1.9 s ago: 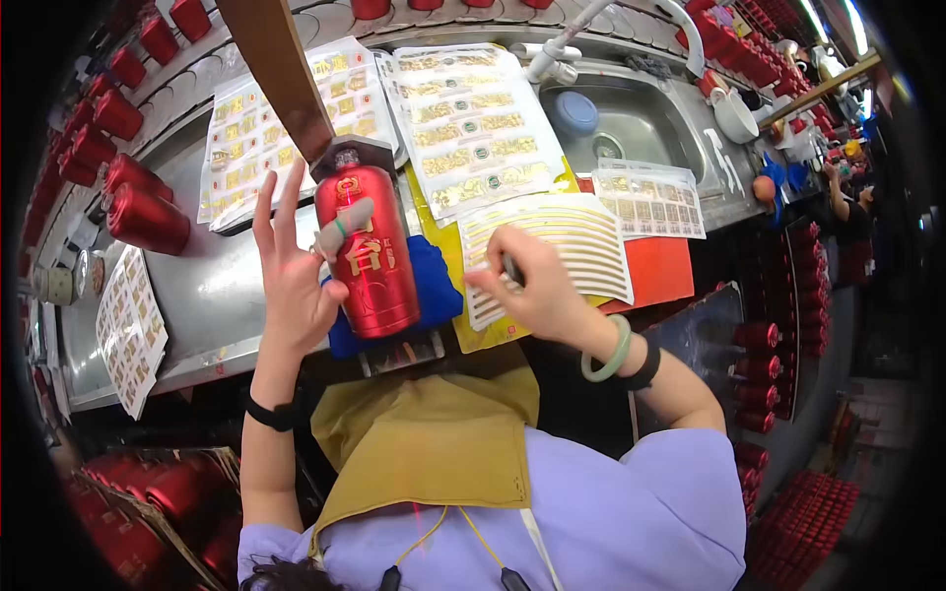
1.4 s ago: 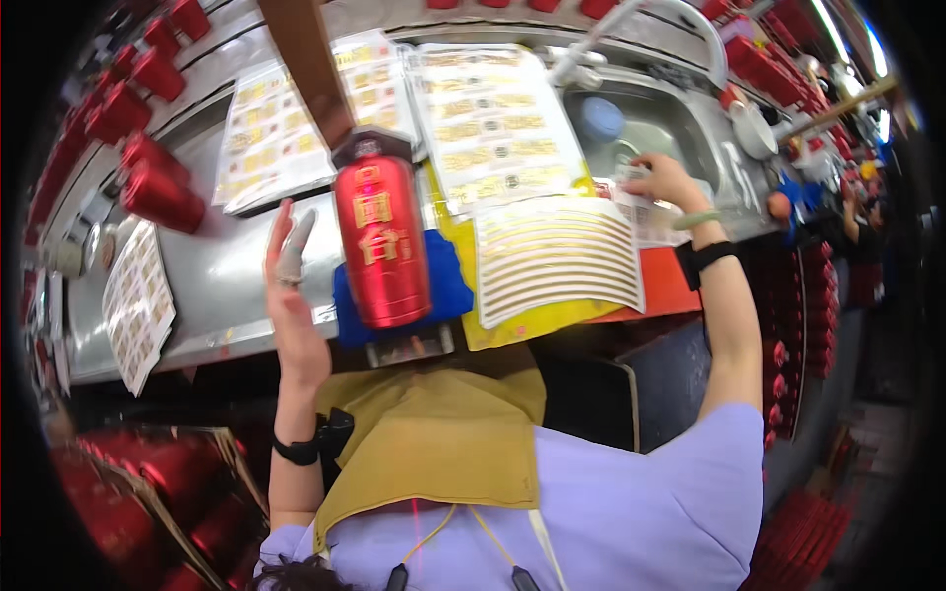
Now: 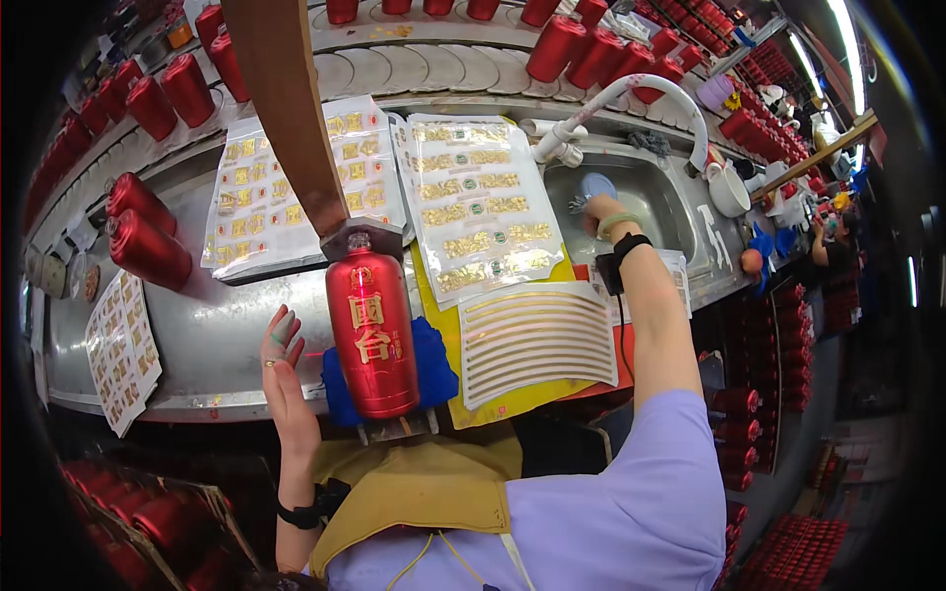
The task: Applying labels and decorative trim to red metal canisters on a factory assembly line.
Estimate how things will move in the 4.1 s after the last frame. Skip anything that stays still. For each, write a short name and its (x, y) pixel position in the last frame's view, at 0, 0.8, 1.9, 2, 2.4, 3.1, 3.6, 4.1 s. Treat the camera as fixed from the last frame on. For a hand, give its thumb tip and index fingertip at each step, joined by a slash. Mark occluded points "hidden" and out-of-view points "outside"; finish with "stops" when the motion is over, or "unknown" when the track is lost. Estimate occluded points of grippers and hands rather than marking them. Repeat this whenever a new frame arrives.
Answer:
gold decal band with green emblem: (500, 238) (499, 227) (395, 346) (384, 358) (371, 397) (376, 387) stops
dark flat scraper card: hidden hidden (497, 271) (486, 290) (458, 360) stops
left hand: (271, 361)/(283, 314) (258, 357)/(275, 306) (352, 298)/(346, 269) (346, 320)/(339, 287) (338, 375)/(334, 340) (348, 374)/(337, 339) (346, 370)/(336, 337) unknown
right hand: (568, 200)/(569, 210) (552, 220)/(565, 225) (439, 295)/(450, 288) (433, 311)/(446, 304) (416, 370)/(425, 366) (421, 357)/(423, 357) stops

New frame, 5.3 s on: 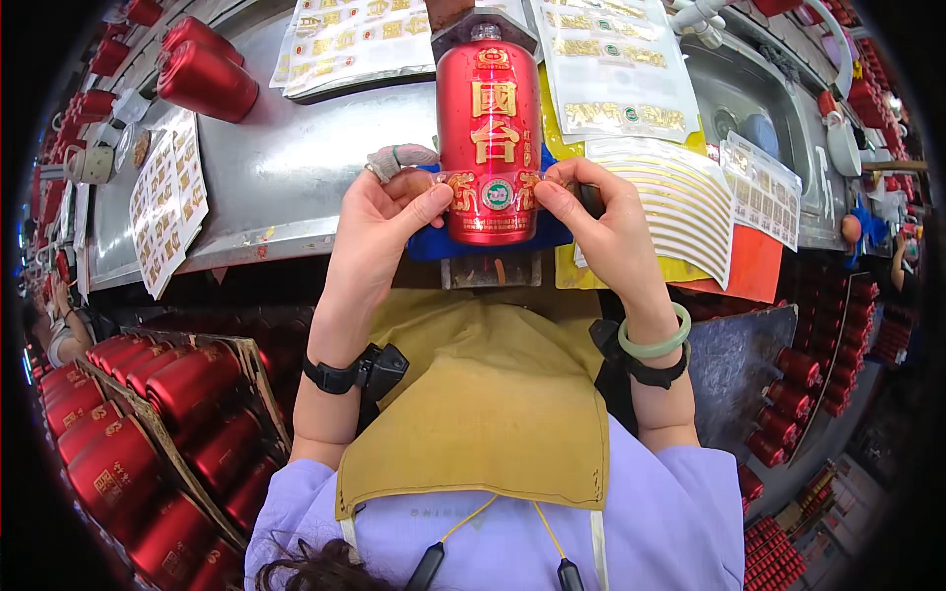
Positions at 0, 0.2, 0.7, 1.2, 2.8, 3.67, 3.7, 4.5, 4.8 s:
gold decal band with green emblem: (497, 195) (496, 194) (494, 195) (496, 200) (503, 184) (465, 194) (473, 192) (492, 190) (474, 194)
dark flat scraper card: (588, 198) (588, 198) (587, 197) (589, 200) hidden (533, 209) (549, 201) (596, 177) (562, 173)
left hand: (443, 190)/(431, 154) (442, 191)/(430, 155) (437, 189)/(428, 155) (444, 194)/(431, 156) (514, 275)/(482, 204) (475, 229)/(433, 142) (474, 229)/(433, 142) (512, 248)/(540, 189) (499, 234)/(448, 151)
right hand: (537, 189)/(540, 189) (537, 189)/(542, 189) (536, 188)/(538, 186) (534, 190)/(544, 195) (496, 238)/(546, 130) (555, 183)/(561, 161) (553, 185)/(558, 164) (598, 160)/(604, 136) (567, 166)/(567, 142)

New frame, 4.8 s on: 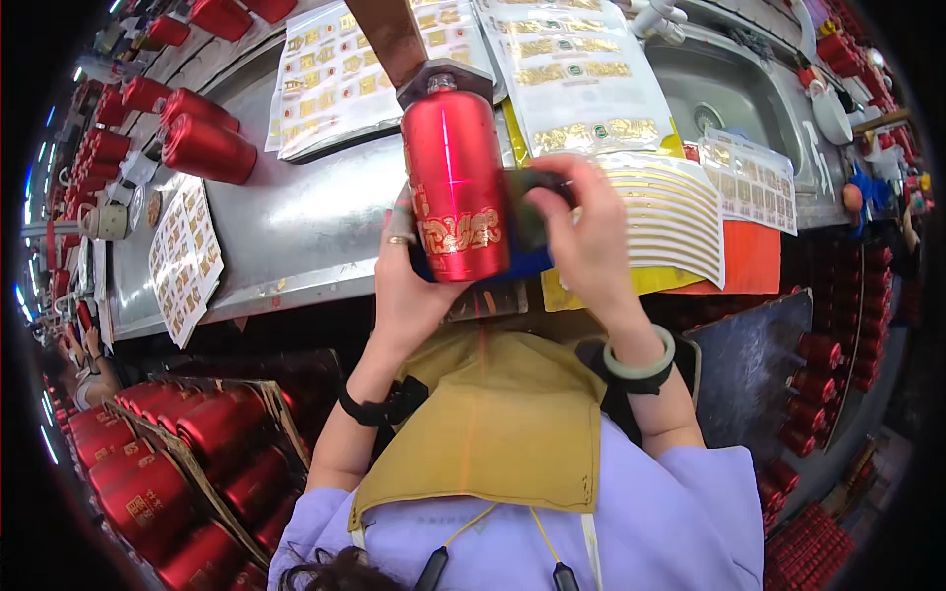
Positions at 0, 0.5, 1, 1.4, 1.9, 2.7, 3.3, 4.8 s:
gold decal band with green emblem: (458, 232) (473, 228) (477, 227) (483, 228) (485, 228) (485, 229) (474, 223) hidden
dark flat scraper card: (534, 202) (571, 183) (539, 203) (533, 206) (535, 204) (555, 183) hidden (445, 219)
left hand: (484, 267)/(431, 196) (477, 268)/(406, 185) (480, 223)/(414, 166) (474, 208)/(419, 157) (473, 214)/(416, 156) (477, 263)/(472, 208) (483, 258)/(390, 193) (461, 264)/(408, 197)
right hand: (538, 195)/(534, 172) (582, 174)/(574, 149) (547, 203)/(546, 171) (539, 207)/(540, 173) (541, 203)/(541, 169) (563, 193)/(565, 166) (468, 288)/(447, 275) (485, 241)/(468, 245)

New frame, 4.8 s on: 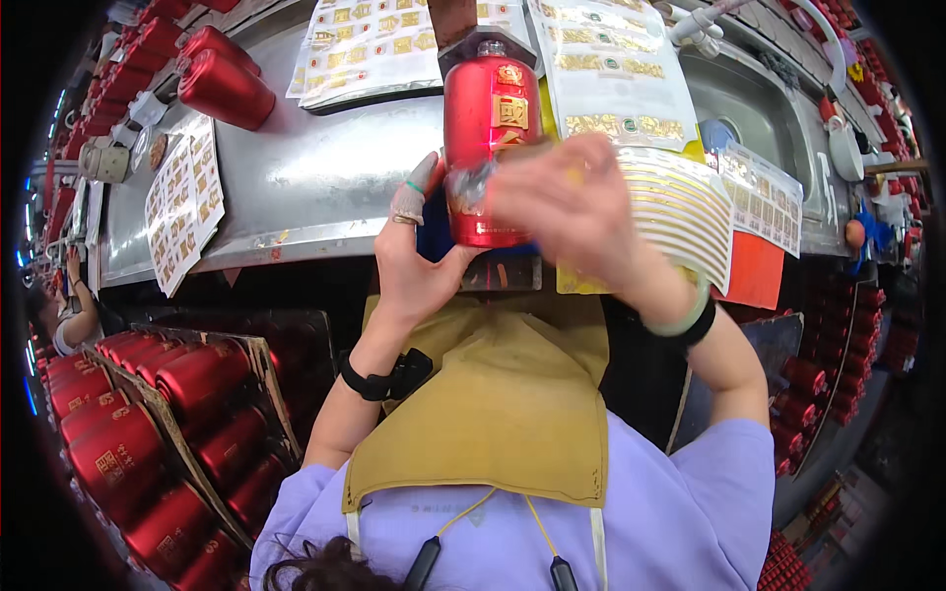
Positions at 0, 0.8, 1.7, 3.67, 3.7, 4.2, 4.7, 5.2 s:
gold decal band with green emblem: hidden (501, 201) (493, 197) (479, 200) (479, 200) (472, 200) (486, 201) (471, 203)
dark flat scraper card: (476, 183) (592, 129) (514, 134) (462, 270) (459, 272) (502, 193) (506, 255) (532, 204)
left hand: (476, 235)/(432, 160) (513, 245)/(482, 203) (490, 232)/(442, 167) (487, 241)/(440, 163) (488, 242)/(442, 163) (480, 235)/(445, 165) (473, 241)/(440, 172) (485, 236)/(448, 162)
right hand: (514, 212)/(498, 212) (603, 114)/(615, 93) (541, 146)/(531, 133) (520, 246)/(500, 239) (509, 280)/(488, 277) (539, 206)/(513, 197) (534, 252)/(520, 241) (535, 201)/(545, 173)

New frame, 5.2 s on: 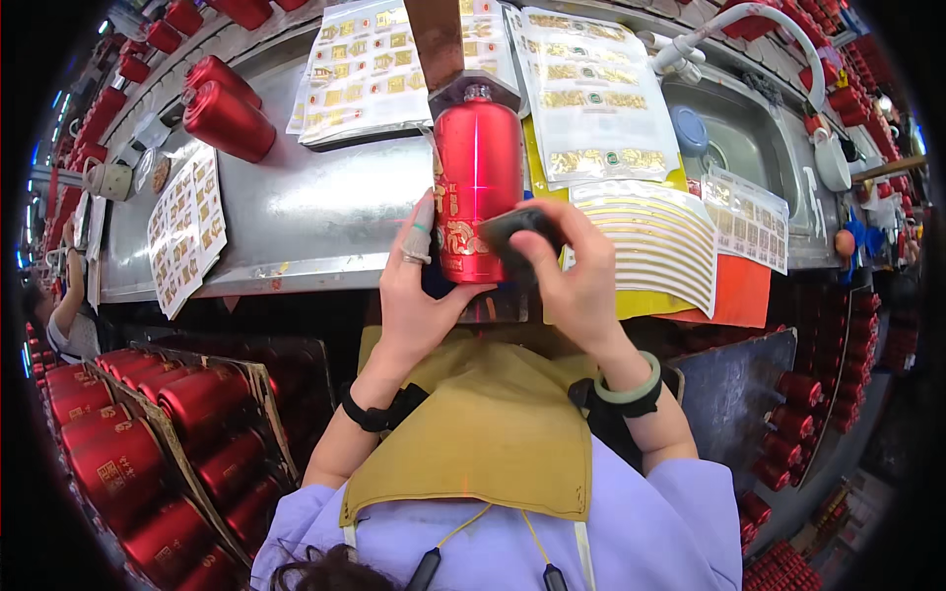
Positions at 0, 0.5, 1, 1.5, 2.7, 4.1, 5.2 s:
gold decal band with green emblem: (461, 238) (495, 235) (490, 239) (492, 244) (476, 233) (488, 229) (489, 231)
dark flat scraper card: (517, 239) (596, 173) (490, 141) (530, 63) hidden (571, 311) (568, 281)
thin gold trim strip: hidden hidden hidden hidden (610, 186) (494, 301) (495, 274)
left hand: (475, 269)/(439, 199) (527, 254)/(510, 155) (413, 148)/(422, 120) (462, 196)/(447, 152) (465, 265)/(426, 188) (428, 264)/(431, 208) (469, 269)/(428, 208)
right hand: (520, 236)/(529, 209) (603, 160)/(618, 131) (504, 142)/(492, 108) (546, 66)/(532, 37) (628, 188)/(641, 179) (517, 303)/(516, 300) (516, 273)/(528, 273)

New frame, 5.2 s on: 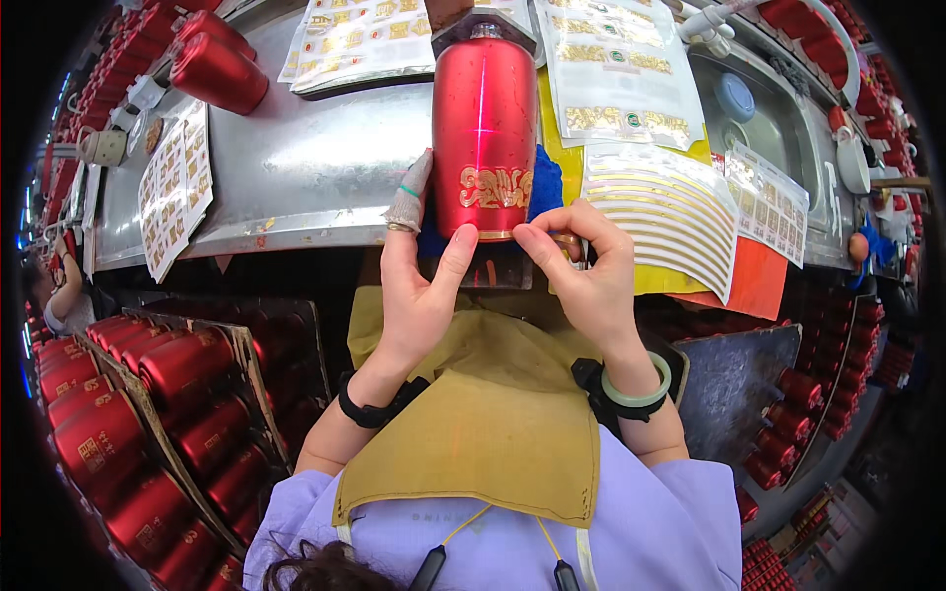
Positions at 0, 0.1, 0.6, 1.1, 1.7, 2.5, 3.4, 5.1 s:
gold decal band with green emblem: (494, 188) (494, 188) (494, 187) (497, 188) (487, 187) (499, 190) (472, 188) (473, 188)
dark flat scraper card: (579, 250) (579, 252) (582, 252) (583, 252) (601, 255) (601, 257) (598, 255) hidden
thin gold trim strip: (498, 236) (498, 237) (489, 236) (479, 235) (509, 236) (500, 238) (499, 235) (476, 238)
left hand: (469, 228)/(426, 159) (468, 230)/(426, 161) (455, 230)/(426, 167) (466, 236)/(483, 223) (474, 235)/(488, 226) (464, 226)/(451, 208) (451, 237)/(446, 210) (460, 236)/(440, 212)
right hand: (521, 236)/(535, 237) (521, 235)/(535, 237) (521, 235)/(533, 237) (522, 236)/(534, 236) (537, 242)/(550, 241) (534, 244)/(545, 243) (530, 240)/(543, 239) (500, 252)/(519, 244)

